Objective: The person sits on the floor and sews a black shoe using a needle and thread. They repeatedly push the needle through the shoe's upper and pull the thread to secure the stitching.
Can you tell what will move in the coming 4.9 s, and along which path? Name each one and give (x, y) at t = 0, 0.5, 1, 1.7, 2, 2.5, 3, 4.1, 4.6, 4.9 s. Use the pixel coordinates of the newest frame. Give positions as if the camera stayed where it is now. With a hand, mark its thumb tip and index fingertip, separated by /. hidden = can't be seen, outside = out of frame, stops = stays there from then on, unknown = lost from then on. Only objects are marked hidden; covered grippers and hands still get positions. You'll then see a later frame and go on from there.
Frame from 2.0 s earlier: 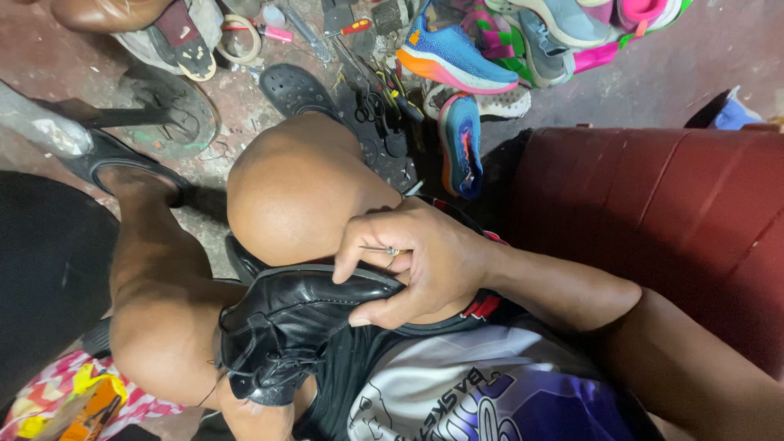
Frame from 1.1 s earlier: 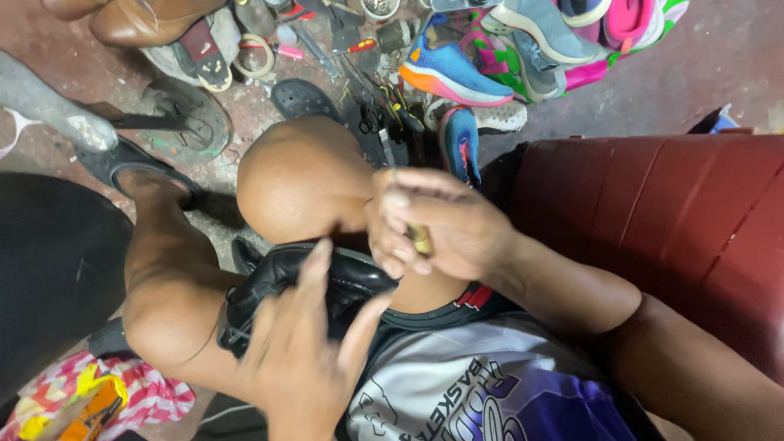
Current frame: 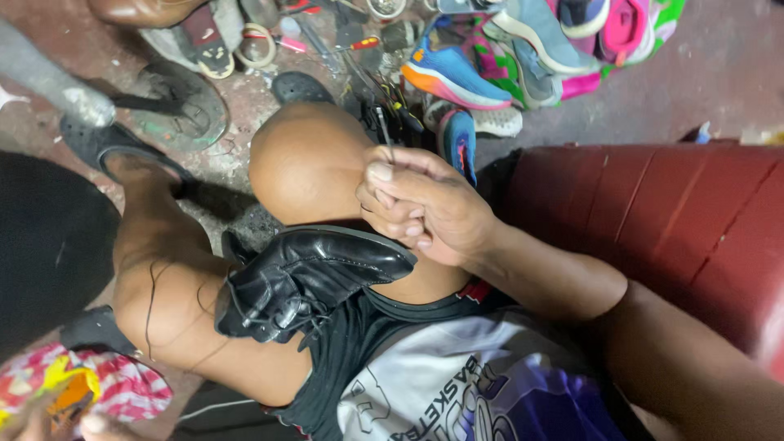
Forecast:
black leather dress shoe: (306, 279) (337, 291) (264, 376) (264, 393) (274, 380) (329, 329) (225, 283) (240, 275) (245, 276) (245, 282)
stitching awl needle: (388, 145) (411, 251) (420, 182) (317, 388) (313, 374) (344, 302) (375, 266) (378, 255) (377, 263) (391, 260)
black sewing thread: (152, 300) (164, 294) (380, 217) (368, 203) stops
left hand: (170, 349)/(172, 329) (325, 283)/(335, 274) (211, 382)/(239, 359) (233, 394)/(256, 365) (256, 365)/(267, 344) (335, 279)/(321, 281) (375, 272)/(343, 238) (389, 299)/(363, 233) (392, 291)/(365, 233) (389, 302)/(352, 240)
right hand: (380, 170)/(400, 195) (395, 224)/(383, 251) (418, 169)/(394, 170) (340, 377)/(291, 387) (364, 360)/(304, 362) (390, 296)/(346, 295) (418, 251)/(373, 250) (423, 282)/(382, 257) (410, 285)/(397, 262) (445, 286)/(400, 255)

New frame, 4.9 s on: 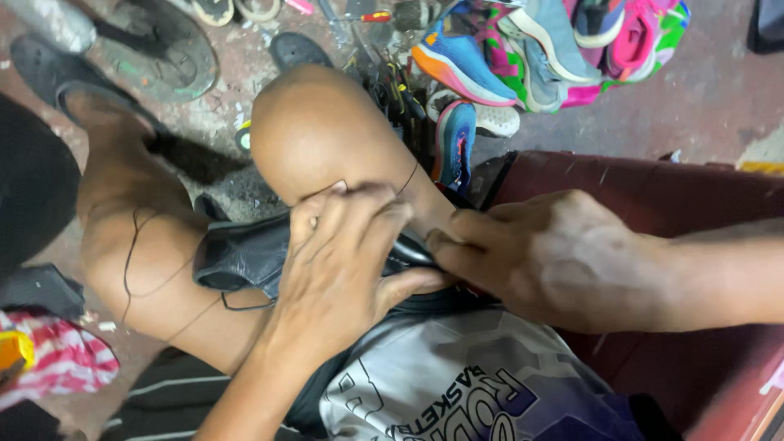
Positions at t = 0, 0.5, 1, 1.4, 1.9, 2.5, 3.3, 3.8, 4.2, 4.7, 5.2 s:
black leather dress shoe: (263, 255) (312, 254) (286, 257) (287, 271) (280, 270) (277, 268) (272, 264) (316, 234) (339, 225) (355, 213) (360, 210)
stitching awl needle: (431, 245) (434, 228) (421, 232) (418, 240) (398, 235) (403, 236) (387, 228) (479, 168) (497, 158) (507, 144) (511, 141)
black sewing thread: (408, 179) (408, 179) (408, 179) (408, 179) (408, 179) (408, 179) (403, 183) (181, 353) (390, 260) (413, 237) (304, 321)
left hand: (427, 289)/(394, 219) (234, 328)/(227, 288) (321, 321)/(312, 248) (386, 274)/(377, 253) (382, 265)/(372, 252) (365, 261)/(349, 234) (362, 248)/(348, 228) (94, 428)/(115, 430) (178, 374)/(173, 383) (236, 327)/(233, 319) (262, 336)/(262, 333)
right hand: (487, 277)/(443, 240) (480, 236)/(435, 228) (465, 246)/(423, 238) (457, 271)/(422, 242) (434, 273)/(416, 246) (446, 241)/(419, 232) (445, 254)/(395, 231) (464, 179)/(445, 173) (478, 171)/(467, 169) (487, 161)/(476, 162) (491, 158)/(479, 158)

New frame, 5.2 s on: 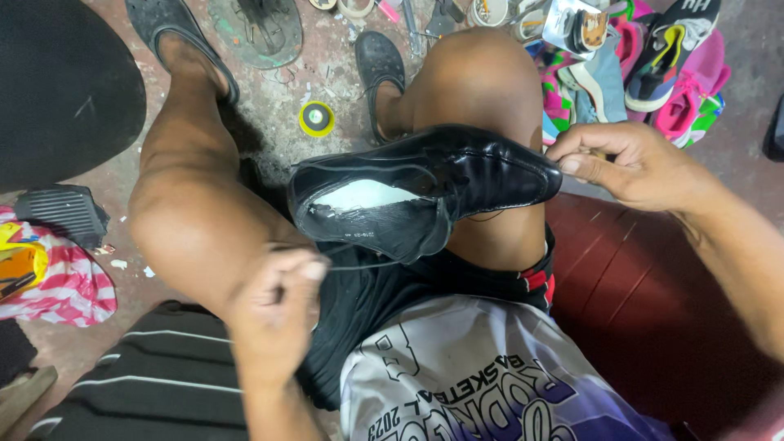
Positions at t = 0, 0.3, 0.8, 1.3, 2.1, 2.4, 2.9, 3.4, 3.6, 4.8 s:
black leather dress shoe: (419, 186) (422, 185) (420, 178) (410, 202) (379, 202) hidden hidden hidden hidden hidden
stitching awl needle: (588, 154) (593, 158) (593, 156) (581, 164) (520, 173) (508, 185) (490, 178) (488, 185) (488, 182) (477, 195)
black sewing thread: (358, 266) (487, 211) (485, 209) (363, 252) (504, 161) hidden hidden hidden hidden hidden
left hand: (317, 267)/(316, 266) (226, 254)/(223, 240) (386, 245)/(377, 224) (343, 266)/(340, 261) (370, 233)/(375, 221) unknown
right hand: (565, 165)/(551, 164) (570, 166)/(554, 163) (567, 169)/(554, 166) (554, 180)/(535, 174) (541, 184)/(524, 173) (554, 213)/(527, 181) (529, 242)/(497, 168) (531, 221)/(501, 184) (529, 217)/(506, 188) (521, 233)/(493, 199)

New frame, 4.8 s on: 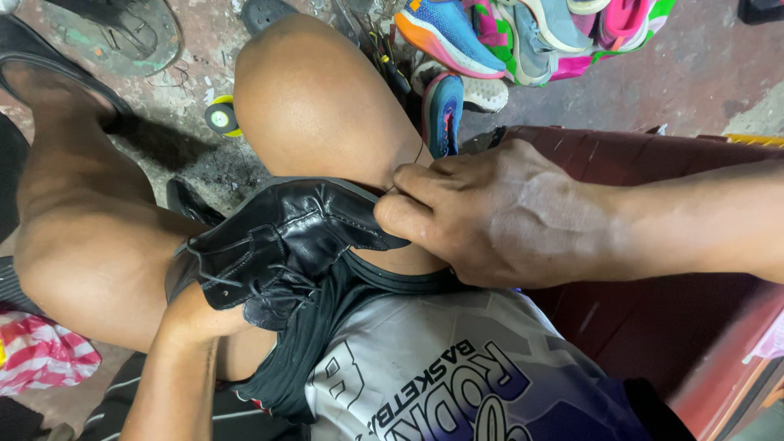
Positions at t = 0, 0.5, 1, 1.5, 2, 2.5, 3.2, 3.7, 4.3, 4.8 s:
black leather dress shoe: hidden hidden (287, 243) (284, 246) (295, 237) (355, 196) stops
stitching awl needle: (390, 206) (418, 184) (429, 182) (447, 168) (528, 81) (510, 124) (500, 86) (505, 78) (510, 81) (465, 87)
black sewing thread: hidden hidden (392, 174) (398, 161) (415, 157) (425, 151) (438, 150) (448, 154) (445, 149) (425, 144)
right hand: (449, 233)/(407, 208) (458, 195)/(435, 182) (442, 209)/(445, 175) (436, 215)/(467, 154) (489, 137)/(560, 88) (476, 181)/(550, 128) (469, 145)/(529, 94) (475, 145)/(548, 81) (480, 147)/(551, 88) (455, 137)/(438, 144)

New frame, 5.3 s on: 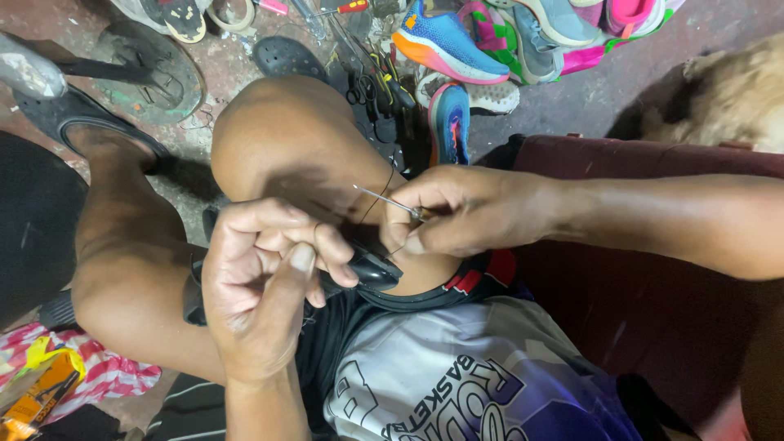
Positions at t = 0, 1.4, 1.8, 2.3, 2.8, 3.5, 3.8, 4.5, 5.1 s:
black leather dress shoe: (306, 272) (200, 312) (188, 331) (262, 297) (262, 285) (294, 282) (287, 286) (269, 299) (266, 296)
stitching awl needle: (410, 211) hidden (389, 256) (374, 246) (370, 201) (389, 191) (382, 190) (387, 224) (382, 223)
black sewing thread: (377, 202) (332, 235) (302, 241) (202, 340) (186, 365) (304, 358) outside (214, 377) (205, 376)
left hand: (306, 246)/(296, 217) (380, 272)/(272, 157) (375, 276)/(275, 157) (247, 338)/(233, 313) (173, 384)/(195, 390) (299, 345)/(313, 338) (168, 429)/(193, 417) (151, 400)/(141, 403) (266, 340)/(265, 326)
right hand: (418, 254)/(413, 258) (437, 194)/(400, 168) (401, 249)/(366, 231) (356, 317)/(323, 247) (355, 258)/(321, 217) (391, 231)/(357, 201) (381, 240)/(349, 206) (366, 274)/(336, 234) (366, 279)/(332, 236)

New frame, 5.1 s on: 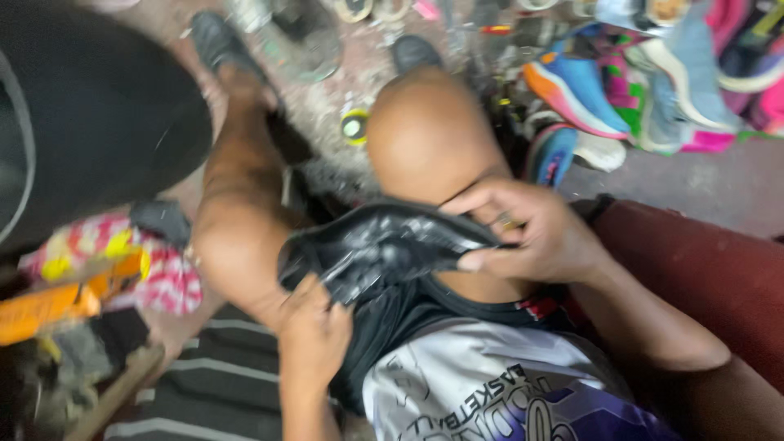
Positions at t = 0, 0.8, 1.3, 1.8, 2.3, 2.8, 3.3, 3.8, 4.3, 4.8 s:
black leather dress shoe: (380, 247) (376, 248) (382, 251) (386, 250) (380, 255) (390, 257) (438, 267) (407, 286) (381, 300) (375, 288)
stitching awl needle: (505, 220) (475, 234) (483, 226) (502, 222) (501, 229) (498, 228) (503, 251) (518, 268) (472, 344) (455, 342)
black sewing thread: (288, 300) (254, 290) (264, 289) (294, 310) (259, 299) (274, 313) (499, 247) stops
left hand: (339, 291)/(343, 278) (332, 272)/(335, 259) (353, 275)/(357, 252) (244, 329)/(274, 336) (339, 295)/(321, 307) (290, 331)/(290, 324) (479, 264)/(482, 225) (444, 339)/(436, 324) (424, 362)/(410, 365) (426, 339)/(403, 346)
right hand: (470, 267)/(451, 217) (448, 281)/(451, 207) (451, 267)/(459, 215) (457, 262)/(456, 217) (449, 259)/(471, 225) (452, 256)/(472, 224) (456, 291)/(481, 234) (532, 268)/(504, 247) (518, 362)/(474, 336) (551, 377)/(468, 330)

